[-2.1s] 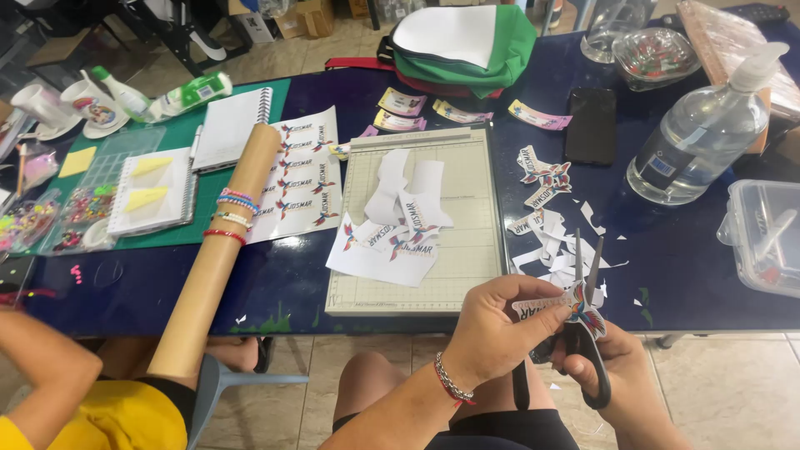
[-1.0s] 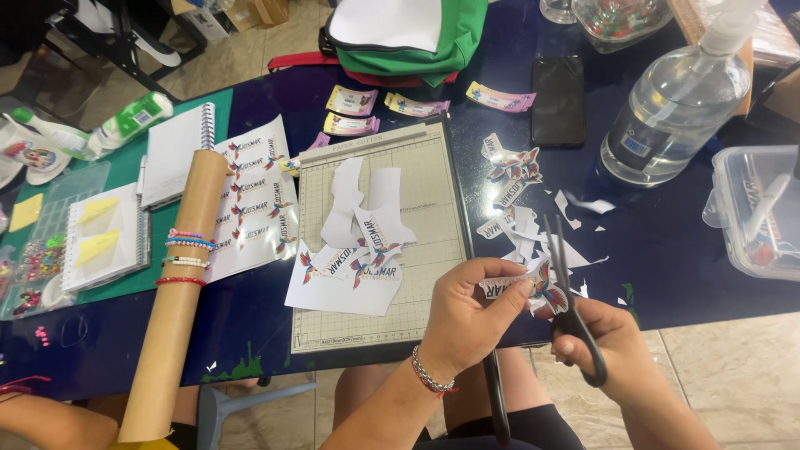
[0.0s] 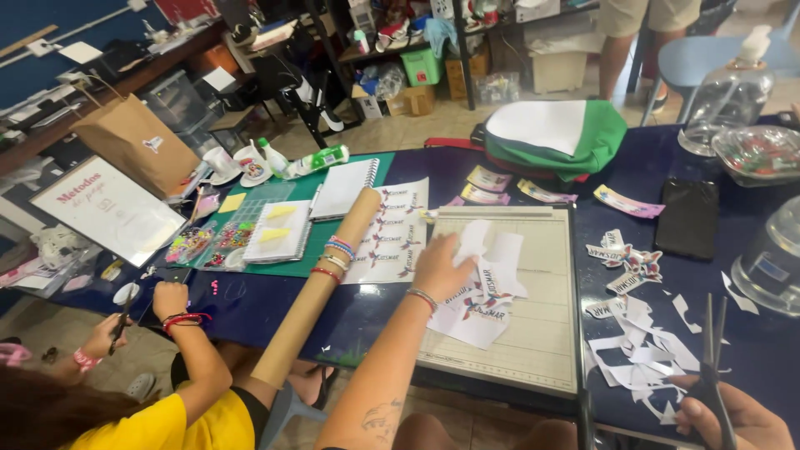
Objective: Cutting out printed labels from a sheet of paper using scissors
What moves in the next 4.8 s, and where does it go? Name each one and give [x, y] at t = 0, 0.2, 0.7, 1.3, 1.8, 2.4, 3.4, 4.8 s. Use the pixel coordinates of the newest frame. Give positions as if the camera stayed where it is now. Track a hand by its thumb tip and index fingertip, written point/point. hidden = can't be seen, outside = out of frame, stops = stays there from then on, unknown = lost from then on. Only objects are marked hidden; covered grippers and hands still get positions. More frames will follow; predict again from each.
black-handled scissors: [709, 378] [705, 379] [718, 398] outside outside outside outside outside
printed JOSMAR bird label: [495, 285] [495, 278] [521, 309] [556, 430] [560, 441] [560, 439] [583, 427] outside
left hand: [476, 258]/[458, 235] [508, 287]/[470, 263] [511, 291]/[510, 285] outside/[536, 430] outside/[543, 443] outside/[541, 440] outside/[508, 377] outside/[517, 386]
right hand: [680, 399]/[671, 385] [678, 395]/[671, 384] [687, 426]/[677, 393] outside outside outside outside outside

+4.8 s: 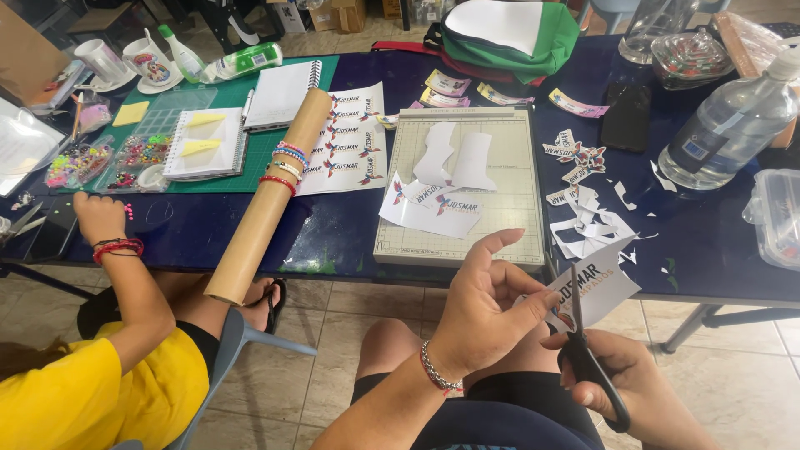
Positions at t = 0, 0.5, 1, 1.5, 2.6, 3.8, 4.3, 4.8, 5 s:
black-handled scissors: [579, 342] [581, 339] [587, 335] [585, 338] [606, 270] [622, 304] stops
printed JOSMAR bird label: [588, 288] [580, 282] [580, 281] [577, 272] [612, 208] [588, 270] [587, 279] [587, 275] [587, 271]
left hand: [553, 299]/[524, 237] [553, 299]/[524, 243] [556, 302]/[528, 248] [560, 301]/[534, 257] [604, 226]/[603, 217] [571, 280]/[570, 249] [574, 293]/[573, 267] [569, 285]/[560, 245] [567, 281]/[552, 240]
right hand: [582, 393]/[548, 349] [583, 386]/[551, 350] [584, 381]/[558, 346] [578, 373]/[553, 337] [586, 285]/[580, 278] [616, 343]/[587, 302] [615, 350]/[587, 308] [616, 351]/[590, 316] [619, 352]/[590, 319]

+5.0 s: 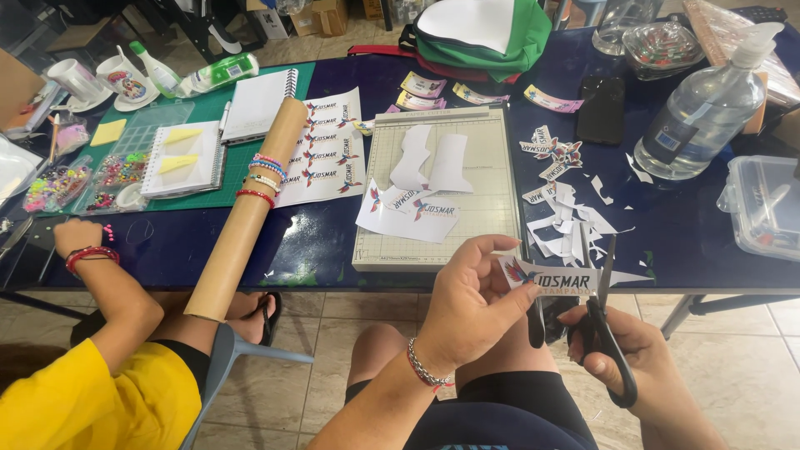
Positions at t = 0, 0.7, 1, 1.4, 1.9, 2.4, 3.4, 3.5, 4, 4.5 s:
black-handled scissors: [596, 312] [583, 327] [590, 325] [601, 321] [590, 326] [574, 346] [564, 344] [567, 345] [572, 340] [573, 339]
printed JOSMAR bird label: [554, 279] [546, 277] [553, 280] [562, 278] [551, 275] [518, 283] [539, 301] [544, 305] [551, 308] [554, 312]
left hand: [535, 290]/[518, 249] [518, 272]/[509, 254] [522, 279]/[518, 267] [533, 288]/[528, 274] [515, 272]/[508, 265] [495, 254]/[489, 253] [532, 293]/[527, 287] [538, 298]/[535, 292] [546, 299]/[540, 294] [549, 308]/[545, 299]
right hand: [592, 359]/[566, 324] [581, 379]/[559, 345] [587, 374]/[565, 339] [589, 361]/[568, 331] [582, 369]/[563, 340] [572, 397]/[557, 366] [556, 392]/[555, 347] [558, 389]/[556, 344] [560, 381]/[564, 328] [562, 379]/[564, 318]

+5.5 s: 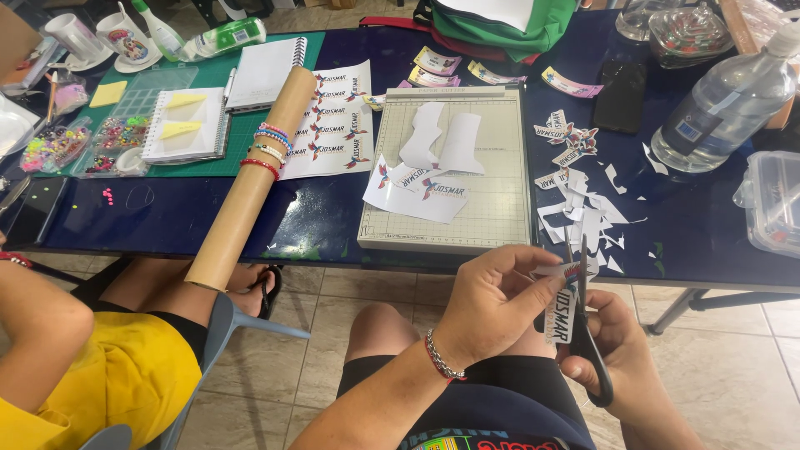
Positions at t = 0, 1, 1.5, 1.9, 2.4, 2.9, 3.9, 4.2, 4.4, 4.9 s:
black-handled scissors: [582, 325] [587, 318] [589, 315] [596, 298] [599, 255] [617, 230] [588, 304] stops
printed JOSMAR bird label: [562, 304] [587, 307] [601, 304] [610, 288] [599, 220] [552, 235] [551, 306] [550, 307] [552, 304] [553, 283]
left hand: [560, 282]/[558, 265] [570, 289]/[562, 280] [580, 286]/[569, 289] [587, 275]/[576, 277] [572, 221]/[564, 220] [552, 227]/[542, 208] [553, 300]/[557, 284] [556, 301]/[556, 284] [557, 302]/[556, 283] [543, 289]/[548, 279]
right hand: [569, 368]/[575, 304] [575, 361]/[578, 294] [577, 351]/[580, 299] [575, 328]/[576, 332] [587, 275]/[591, 247] [589, 245]/[680, 194] [589, 359]/[553, 312] [586, 358]/[555, 312] [587, 357]/[555, 307] [584, 361]/[554, 317]

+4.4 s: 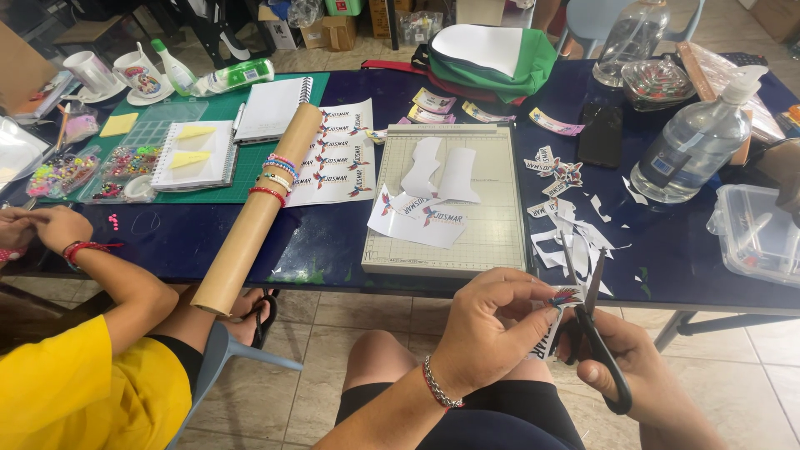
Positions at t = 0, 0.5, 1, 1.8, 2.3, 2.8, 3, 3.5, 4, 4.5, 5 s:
black-handled scissors: [584, 319] [583, 321] [575, 326] [592, 315] [582, 318] [576, 329] [575, 330] [569, 331] [567, 332] [563, 336] [560, 339]
printed JOSMAR bird label: [552, 315] [553, 295] [549, 295] [574, 319] [552, 314] [537, 287] [537, 287] [518, 280] [516, 277] [526, 292] [532, 289]
left hand: [557, 313]/[555, 296] [544, 301]/[548, 292] [537, 291]/[541, 285] [564, 317]/[558, 308] [554, 307]/[545, 294] [532, 288]/[524, 279] [531, 287]/[523, 277] [525, 277]/[518, 269] [530, 284]/[504, 247] [536, 300]/[515, 253] [533, 296]/[508, 248]
right hand: [587, 367]/[554, 323] [584, 370]/[554, 333] [576, 378]/[554, 342] [583, 355]/[557, 318] [574, 360]/[555, 334] [572, 374]/[555, 348] [572, 376]/[555, 350] [567, 382]/[555, 362] [567, 382]/[551, 360] [566, 380]/[543, 349] [565, 388]/[543, 359]

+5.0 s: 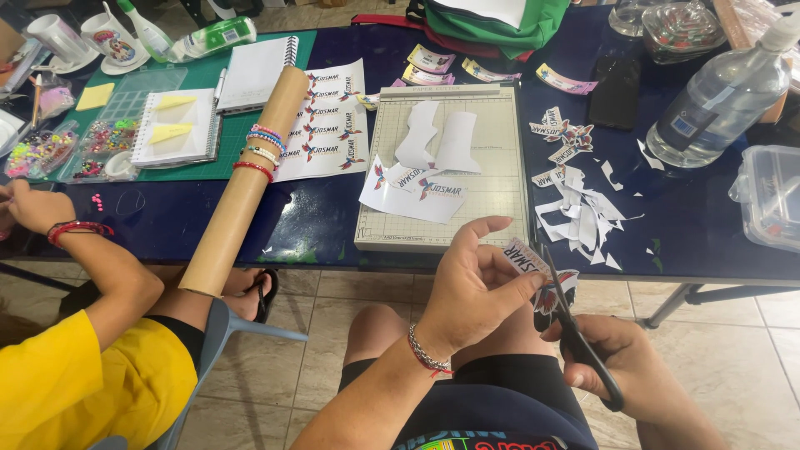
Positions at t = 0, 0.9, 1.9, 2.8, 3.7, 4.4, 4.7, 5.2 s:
black-handled scissors: [568, 323] [575, 318] [582, 312] [602, 260] [607, 245] [655, 221] [643, 223] [648, 218]
printed JOSMAR bird label: [538, 273] [542, 279] [560, 293] [574, 248] [566, 214] [571, 127] stops
left hand: [539, 281]/[512, 227] [555, 291]/[531, 244] [559, 295]/[558, 283] [583, 232]/[583, 221] [580, 188]/[574, 172] [576, 112]/[551, 83] [464, 115]/[460, 96] [458, 165]/[449, 125]
right hand: [571, 376]/[548, 342] [576, 363]/[550, 329] [577, 351]/[559, 326] [596, 286]/[572, 273] [604, 274]/[589, 270] [654, 241]/[621, 233] [632, 242]/[613, 235] [635, 234]/[616, 233]

